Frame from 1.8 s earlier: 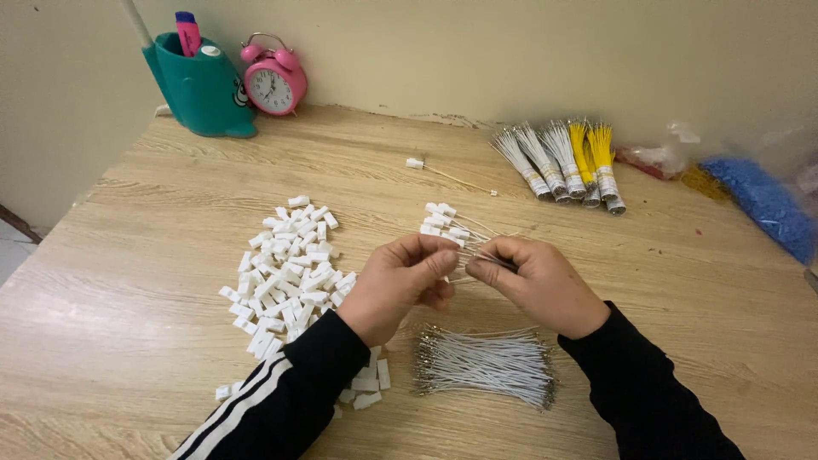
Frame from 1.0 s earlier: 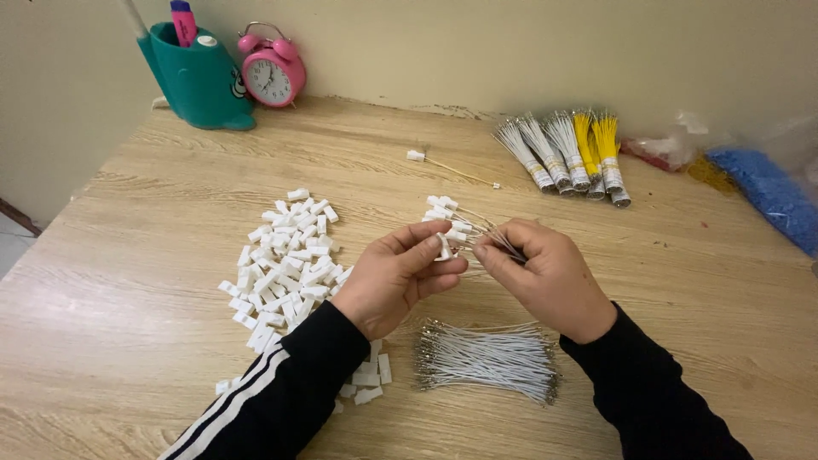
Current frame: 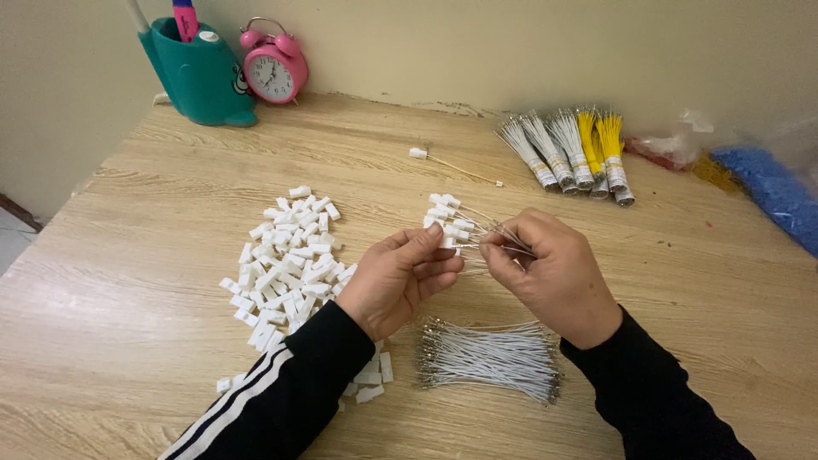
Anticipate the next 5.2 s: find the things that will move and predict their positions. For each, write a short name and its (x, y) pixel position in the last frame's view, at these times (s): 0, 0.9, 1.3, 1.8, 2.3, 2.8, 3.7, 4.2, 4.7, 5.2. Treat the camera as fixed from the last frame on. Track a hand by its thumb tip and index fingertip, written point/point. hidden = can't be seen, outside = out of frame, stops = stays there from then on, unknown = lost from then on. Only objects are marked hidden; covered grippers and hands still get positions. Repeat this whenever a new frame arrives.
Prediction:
small bunch of white wires: (506, 238) (500, 250) (494, 251) (487, 238) (492, 226) (492, 225) (494, 235) (498, 235) (517, 229) (508, 228)
white plastic connector: (449, 243) (453, 247) (456, 250) (458, 238) (435, 224) hidden hidden hidden hidden hidden
white plastic connector: hidden hidden hidden hidden hidden hidden (457, 246) (452, 229) (453, 231) (463, 237)
left hand: (437, 224)/(438, 241) (444, 231)/(440, 247) (448, 233)/(443, 246) (430, 240)/(408, 200) (340, 219)/(340, 209) (438, 219)/(446, 209) (453, 230)/(459, 232) (443, 226)/(446, 214) (444, 229)/(452, 214) (453, 236)/(460, 222)
right hand: (485, 248)/(490, 246) (476, 255)/(481, 256) (475, 255)/(477, 253) (478, 247)/(480, 241) (481, 230)/(488, 224) (484, 227)/(482, 234) (482, 241)/(477, 240) (493, 239)/(484, 245) (504, 232)/(498, 227) (494, 228)/(491, 241)

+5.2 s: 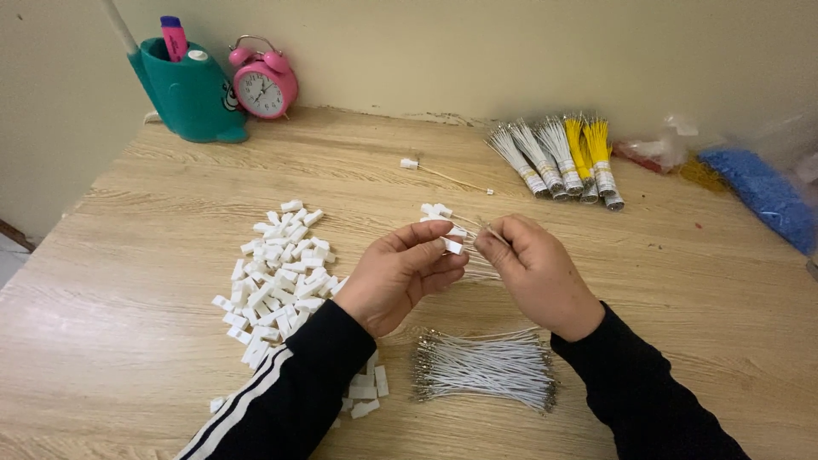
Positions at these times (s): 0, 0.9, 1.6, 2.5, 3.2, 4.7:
small bunch of white wires: (496, 235) (493, 238) (485, 244) (502, 242) (496, 244) (487, 253)
right hand: (482, 236)/(480, 248) (486, 242)/(483, 249) (471, 244)/(468, 250) (486, 248)/(484, 248) (485, 250)/(485, 249) (470, 258)/(474, 256)

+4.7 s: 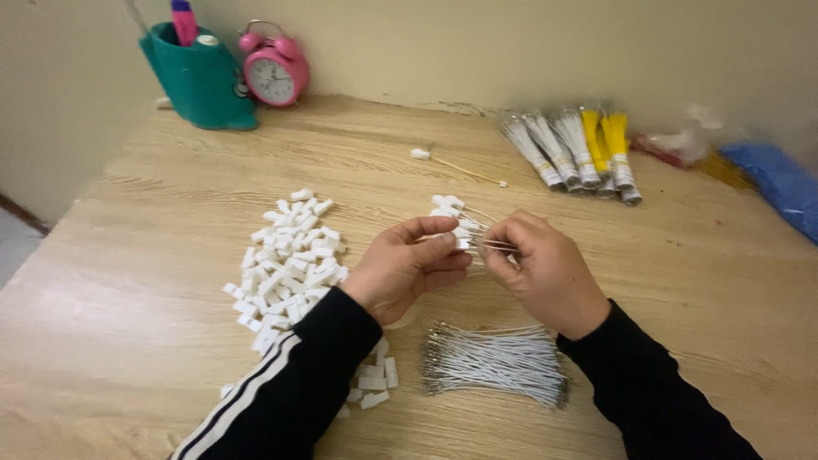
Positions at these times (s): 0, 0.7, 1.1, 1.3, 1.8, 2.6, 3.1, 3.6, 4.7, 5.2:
small bunch of white wires: (500, 245) (496, 233) (487, 233) (495, 225) (490, 229) (488, 222) (491, 227) (503, 230) (514, 224) (513, 226)
left hand: (453, 238)/(453, 228) (395, 199)/(392, 173) (323, 200)/(319, 195) (328, 200)/(324, 192) (465, 259)/(468, 254) (462, 221)/(459, 214) (458, 226)/(457, 227) (445, 227)/(458, 218) stops
right hand: (482, 250)/(486, 248) (487, 239)/(488, 237) (480, 243)/(479, 238) (488, 230)/(485, 223) (487, 233)/(482, 226) (483, 222)/(475, 217) (480, 226)/(472, 223) (487, 230)/(479, 227) (499, 228)/(496, 224) (500, 233)/(498, 230)

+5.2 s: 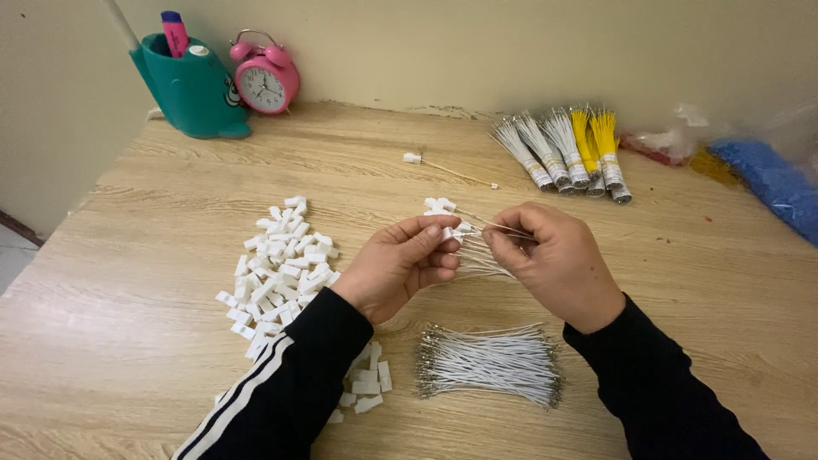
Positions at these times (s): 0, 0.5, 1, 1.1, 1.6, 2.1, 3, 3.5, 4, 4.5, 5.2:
small bunch of white wires: (504, 230) (500, 232) (497, 236) (497, 235) (493, 239) (482, 245) (490, 228) (482, 228) (496, 241) (496, 241) (487, 248)
white plastic connector: hidden hidden hidden hidden hidden hidden hidden (420, 230) (433, 239) (435, 241) (439, 247)
left hand: (438, 228)/(456, 222) (445, 232)/(460, 230) (444, 231)/(454, 231) (442, 231)/(453, 230) (446, 231)/(456, 233) (448, 235)/(453, 238) (328, 257)/(334, 245) (414, 237)/(417, 223) (420, 228)/(440, 231) (421, 229)/(442, 234) (428, 234)/(447, 240)
right hand: (491, 237)/(489, 234) (487, 239)/(488, 238) (481, 243)/(482, 244) (483, 244)/(484, 244) (479, 243)/(479, 246) (466, 249)/(465, 255) (492, 229)/(480, 220) (486, 232)/(472, 231) (484, 244)/(474, 236) (483, 244)/(476, 245) (477, 251)/(473, 252)

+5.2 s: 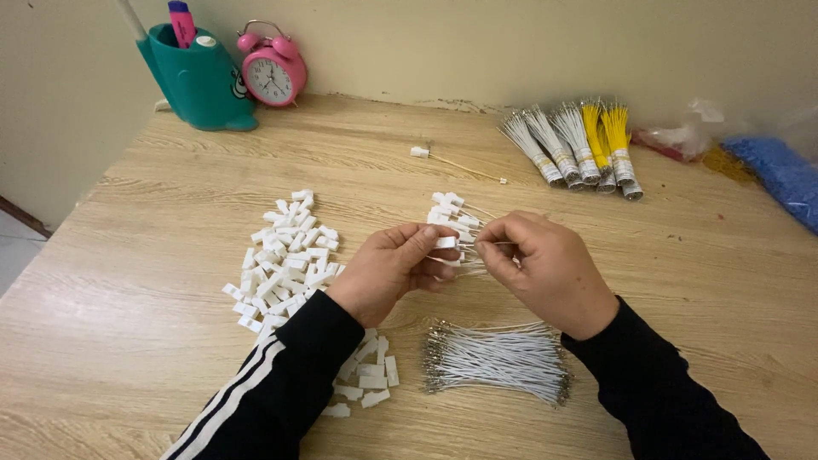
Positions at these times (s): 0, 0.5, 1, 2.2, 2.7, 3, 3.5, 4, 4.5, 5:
small bunch of white wires: hidden hidden hidden hidden (470, 304) (479, 292) (477, 280) (476, 254) (485, 246) (477, 248)
single white wire: hidden hidden hidden hidden hidden (479, 352) (479, 352) (480, 350) (514, 342) hidden
left hand: (435, 228)/(454, 234) (440, 230)/(455, 235) (441, 232)/(458, 235) (331, 238)/(330, 235) (421, 304)/(439, 301) (430, 326)/(437, 328) (440, 322)/(449, 320) (444, 291)/(446, 283) (468, 327)/(457, 328) (466, 255)/(461, 250)
right hand: (484, 246)/(480, 247) (480, 247)/(479, 249) (475, 247)/(470, 244) (472, 355)/(489, 348) (487, 309)/(473, 315) (464, 308)/(457, 309) (469, 303)/(469, 309) (479, 259)/(474, 273) (486, 252)/(482, 266) (480, 256)/(479, 266)

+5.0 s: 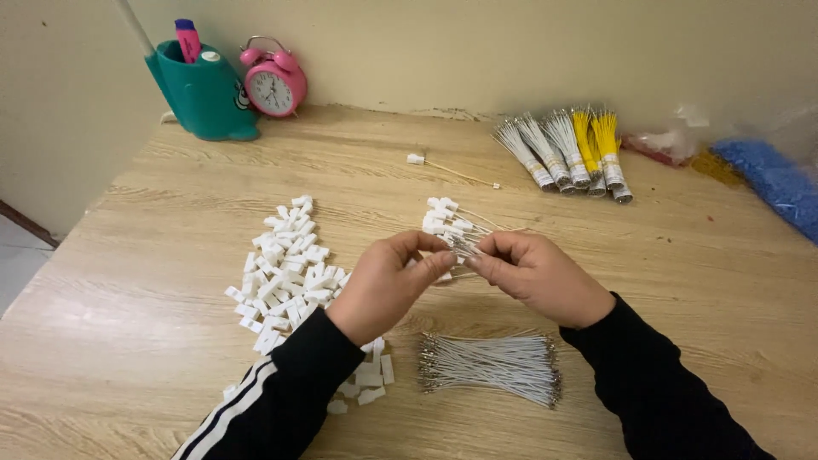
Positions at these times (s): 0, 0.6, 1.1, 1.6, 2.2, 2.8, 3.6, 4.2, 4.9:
white plastic connector: hidden (414, 269) (421, 252) (440, 255) (415, 247) (436, 254) (442, 256) stops
small bunch of white wires: (470, 250) (488, 240) (489, 239) (495, 242) (488, 257) (493, 251) (488, 254) (475, 264) (476, 266)
left hand: (459, 257)/(455, 253) (434, 240)/(438, 248) (436, 263)/(433, 238) (455, 274)/(447, 249) (436, 238)/(428, 247) (425, 233)/(446, 247) (432, 235)/(447, 253) stops

